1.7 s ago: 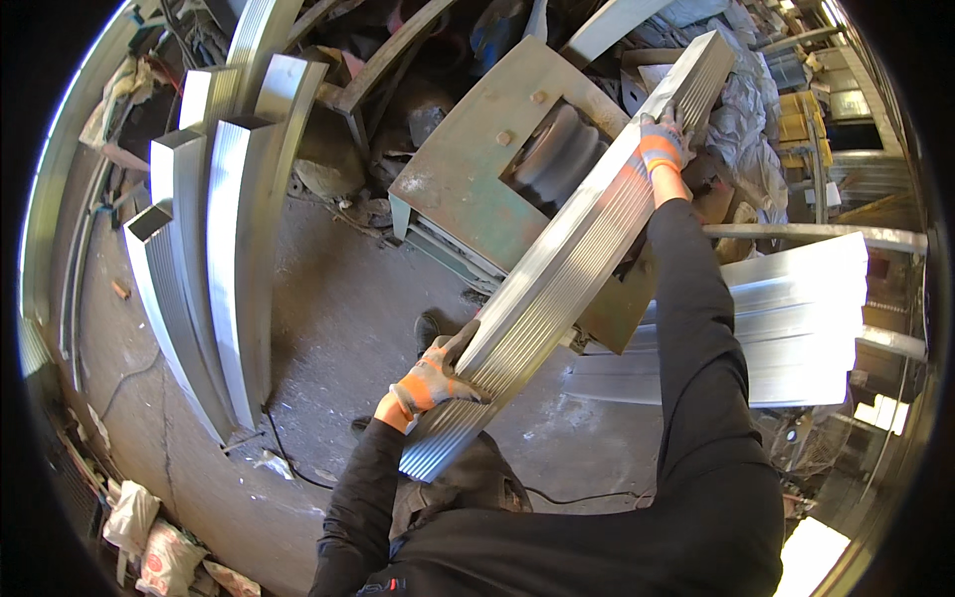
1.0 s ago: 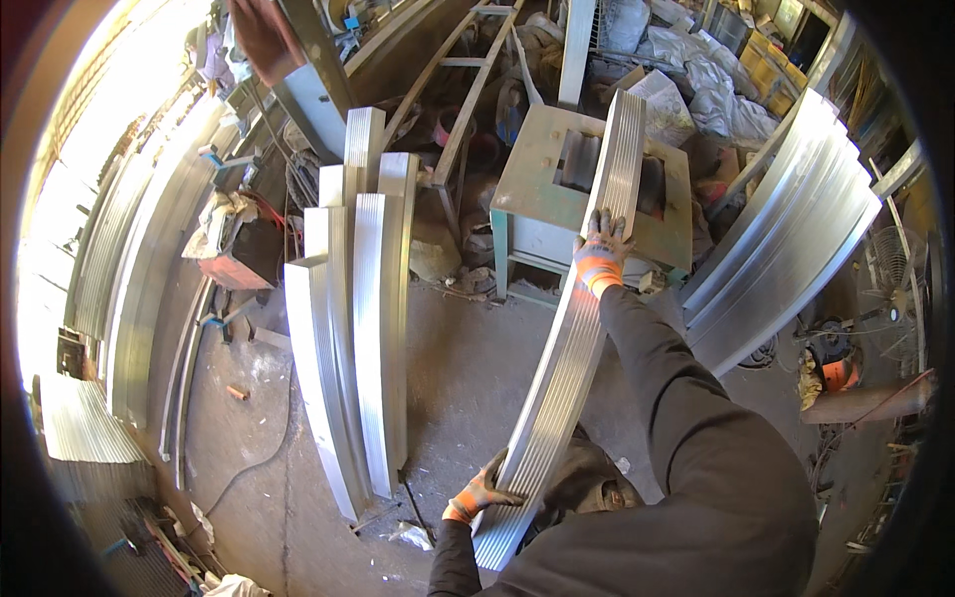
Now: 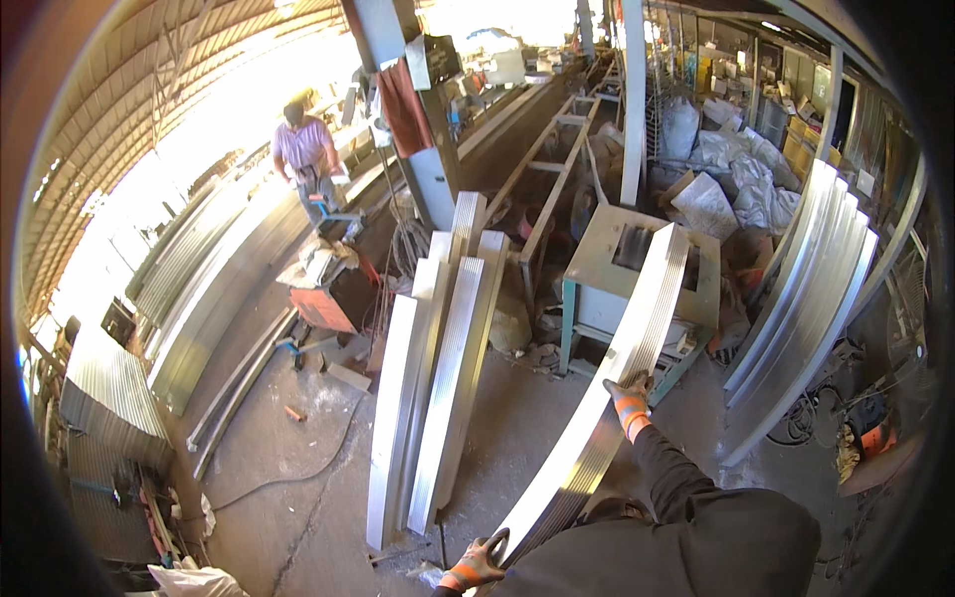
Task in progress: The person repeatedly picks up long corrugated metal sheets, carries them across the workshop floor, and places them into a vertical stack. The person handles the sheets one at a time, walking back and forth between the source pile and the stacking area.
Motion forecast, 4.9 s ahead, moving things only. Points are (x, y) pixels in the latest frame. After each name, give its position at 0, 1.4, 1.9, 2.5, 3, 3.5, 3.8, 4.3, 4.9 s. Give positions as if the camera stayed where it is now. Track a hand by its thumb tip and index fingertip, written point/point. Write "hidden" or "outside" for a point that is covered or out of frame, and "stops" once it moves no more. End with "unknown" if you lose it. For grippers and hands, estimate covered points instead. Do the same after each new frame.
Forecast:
long ribbed rectangular metal tube: (597, 418) (652, 279) (643, 301) (605, 407) (593, 442) (597, 404) (605, 390) (650, 299) (658, 282)
left hand: (498, 568)/(504, 530) (639, 325)/(627, 312) (599, 397)/(596, 376) (538, 532)/(540, 495) (507, 588)/(510, 552) (497, 564)/(494, 530) (514, 552)/(514, 516) (611, 408)/(598, 390) (633, 349)/(622, 343)
right hand: (604, 381)/(647, 370) (662, 202)/(670, 190) (647, 241)/(658, 228) (619, 333)/(634, 311) (591, 394)/(621, 366) (609, 382)/(633, 372) (620, 368)/(639, 354) (652, 237)/(660, 223) (662, 209)/(668, 197)

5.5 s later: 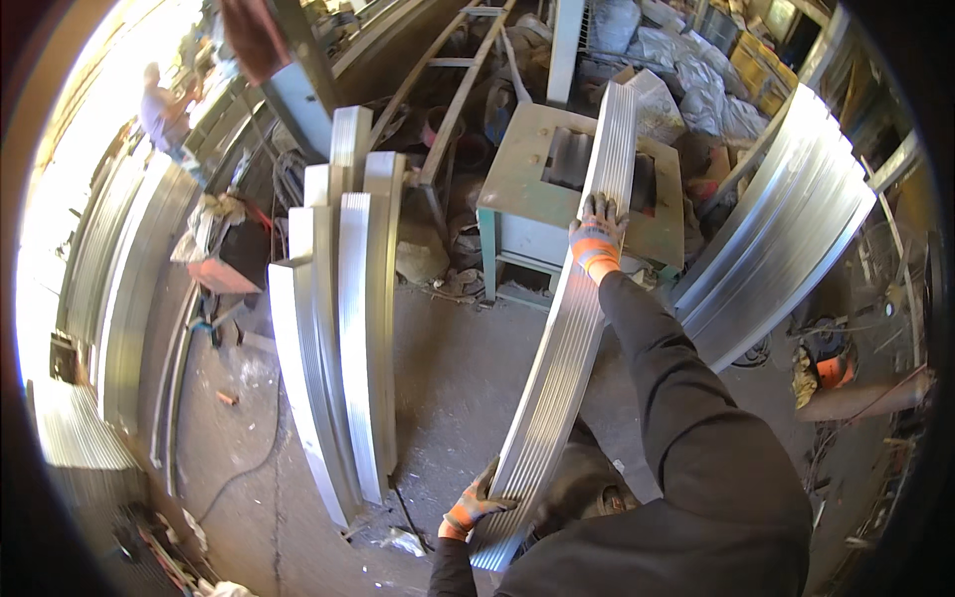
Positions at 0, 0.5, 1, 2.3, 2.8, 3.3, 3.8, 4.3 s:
long ribbed rectangular metal tube: (567, 343) (542, 429) (538, 426) (509, 532) (603, 416) (580, 357) (600, 237) (601, 217)
left hand: (513, 508)/(500, 460) (484, 594)/(473, 549) (464, 595)/(452, 556) outside (458, 578)/(423, 542) (481, 543)/(455, 486) (576, 357)/(552, 314) (583, 313)/(561, 273)
right hand: (576, 221)/(591, 194) (555, 331)/(573, 299) (576, 359)/(548, 358) outside/(390, 594) (760, 376)/(773, 313) (647, 253)/(668, 237) (601, 130)/(617, 116) (605, 109)/(617, 95)

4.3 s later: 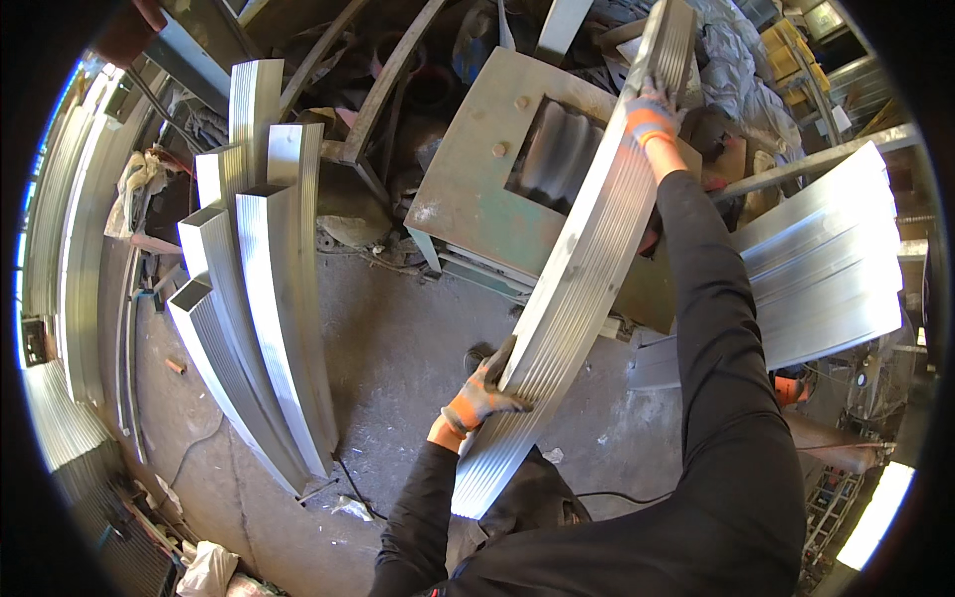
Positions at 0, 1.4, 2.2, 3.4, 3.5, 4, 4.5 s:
long ribbed rectangular metal tube: (582, 269) (479, 503) (504, 375) (572, 303) (548, 343) (485, 486) (455, 521)
left hand: (528, 411)/(511, 338) (431, 596)/(414, 555) (436, 568)/(407, 542) (483, 480)/(478, 416) (468, 499)/(465, 439) (431, 585)/(422, 536) outside/(391, 568)
right hand: (624, 88)/(645, 70) (494, 420)/(547, 390) (589, 331)/(613, 303) (610, 139)/(635, 110) (602, 160)/(628, 129) (535, 319)/(565, 284) (474, 427)/(534, 400)

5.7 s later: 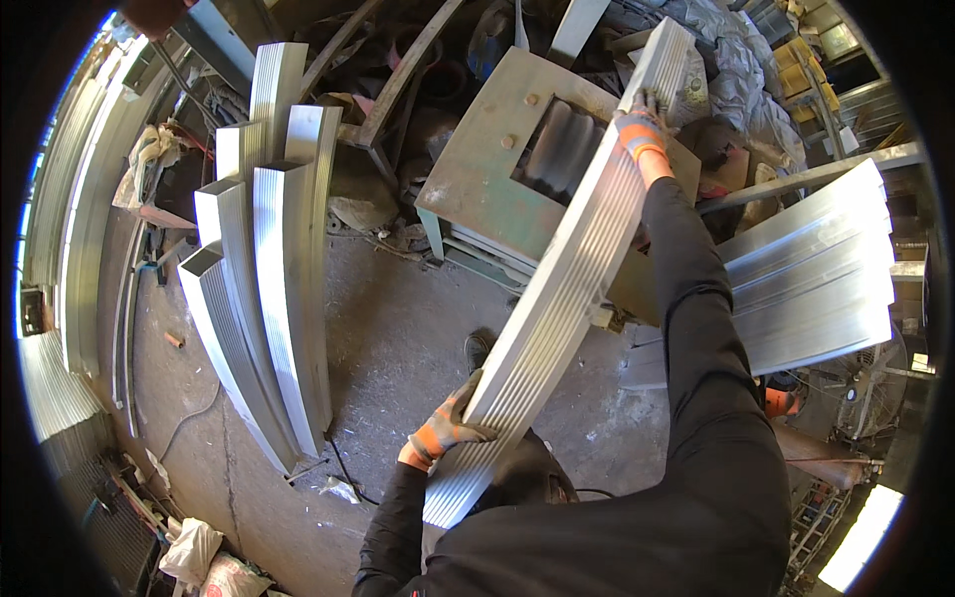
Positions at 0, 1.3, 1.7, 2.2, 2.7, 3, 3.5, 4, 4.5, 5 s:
long ribbed rectangular metal tube: (567, 284) (477, 456) (455, 483) (460, 428) (539, 328) (582, 264) (580, 259) (530, 365) (467, 494) (435, 521)
left hand: (495, 440)/(478, 371) (411, 569)/(405, 519) (393, 586)/(387, 542) (376, 561)/(361, 524) (438, 509)/(431, 450) (512, 418)/(496, 350) (508, 408)/(496, 343) (448, 512)/(439, 456) (417, 588)/(401, 544) outside
right hand: (617, 106)/(641, 85) (525, 307)/(559, 273) (488, 371)/(523, 343) (494, 368)/(532, 338) (569, 185)/(605, 152) (624, 103)/(644, 85) (632, 102)/(650, 85) (580, 208)/(605, 180) (500, 383)/(545, 352) (531, 453)/(508, 426)

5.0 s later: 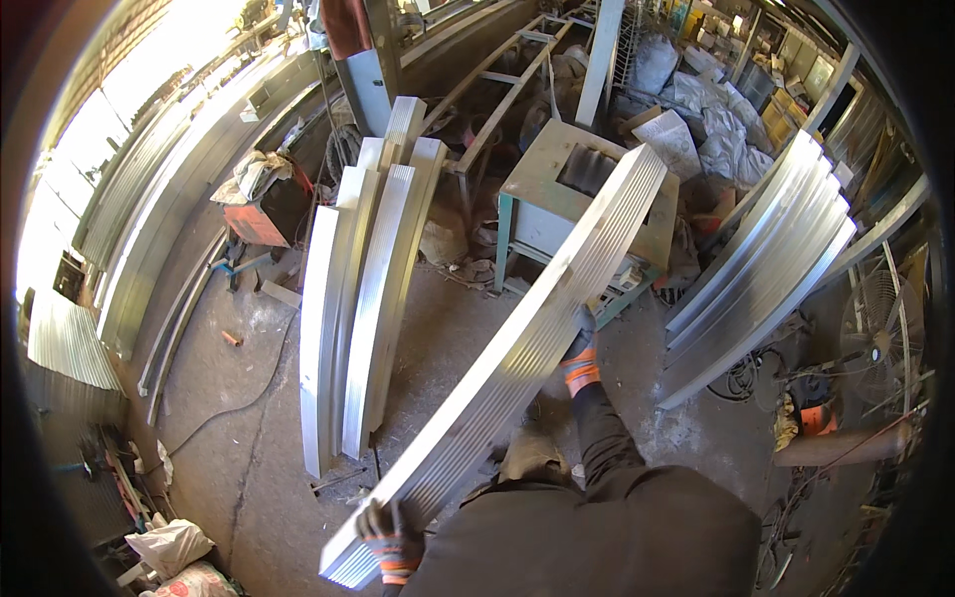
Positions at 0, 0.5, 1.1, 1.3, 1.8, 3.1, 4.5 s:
long ribbed rectangular metal tube: (507, 366) (478, 334) (416, 401) (389, 372) (314, 338) (294, 357) (364, 256)
left hand: (409, 521)/(392, 497) (335, 538)/(323, 534) (376, 503)/(340, 485) (402, 432)/(344, 396) (353, 397)/(301, 364) (327, 408)/(300, 381) (380, 304)/(358, 289)
right hand: (583, 307)/(565, 295) (566, 299)/(540, 272) (507, 275)/(490, 263) (420, 293)/(419, 278) (358, 251)/(363, 234) (311, 269)/(329, 235) (476, 311)/(494, 305)

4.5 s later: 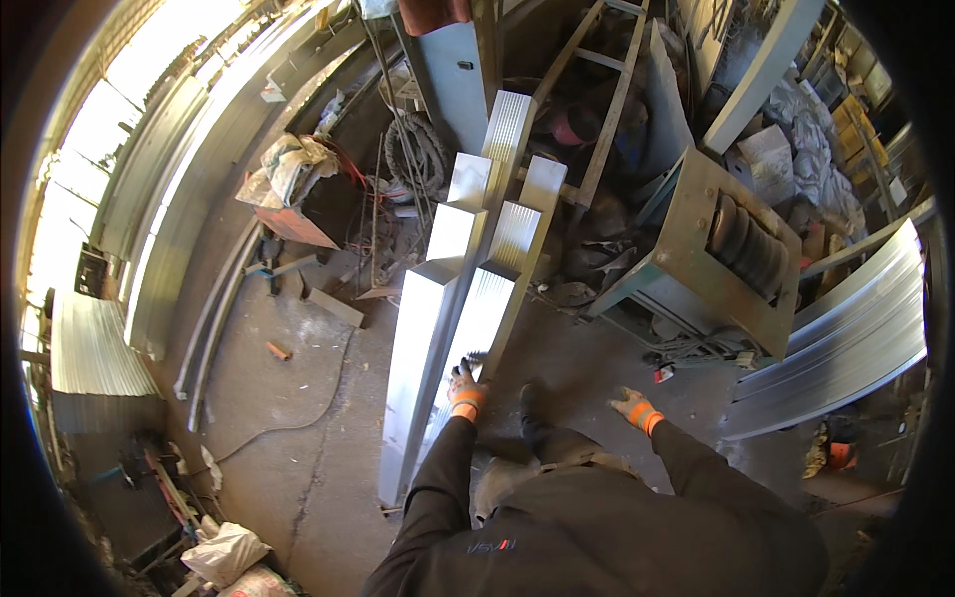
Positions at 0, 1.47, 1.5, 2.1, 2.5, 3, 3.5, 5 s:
long ribbed rectangular metal tube: (475, 336) (609, 400) stops
long ribbed rectangular metal tube: (828, 381) (828, 381) (828, 381) (844, 367) (819, 411) (829, 421) (783, 459) (721, 319)
left hand: (491, 384)/(459, 360) (638, 487)/(619, 466) (646, 487)/(629, 466) (663, 518)/(646, 501) (784, 455)/(785, 438) (760, 514)/(774, 473) (704, 552)/(719, 524) (672, 491)/(658, 445)
right hand: (608, 403)/(620, 387) (870, 367)/(886, 379) (872, 364)/(888, 376) (873, 378)/(889, 387) (843, 438)/(864, 446) (832, 496)/(857, 474) (870, 488)/(878, 467) (768, 241)/(783, 239)

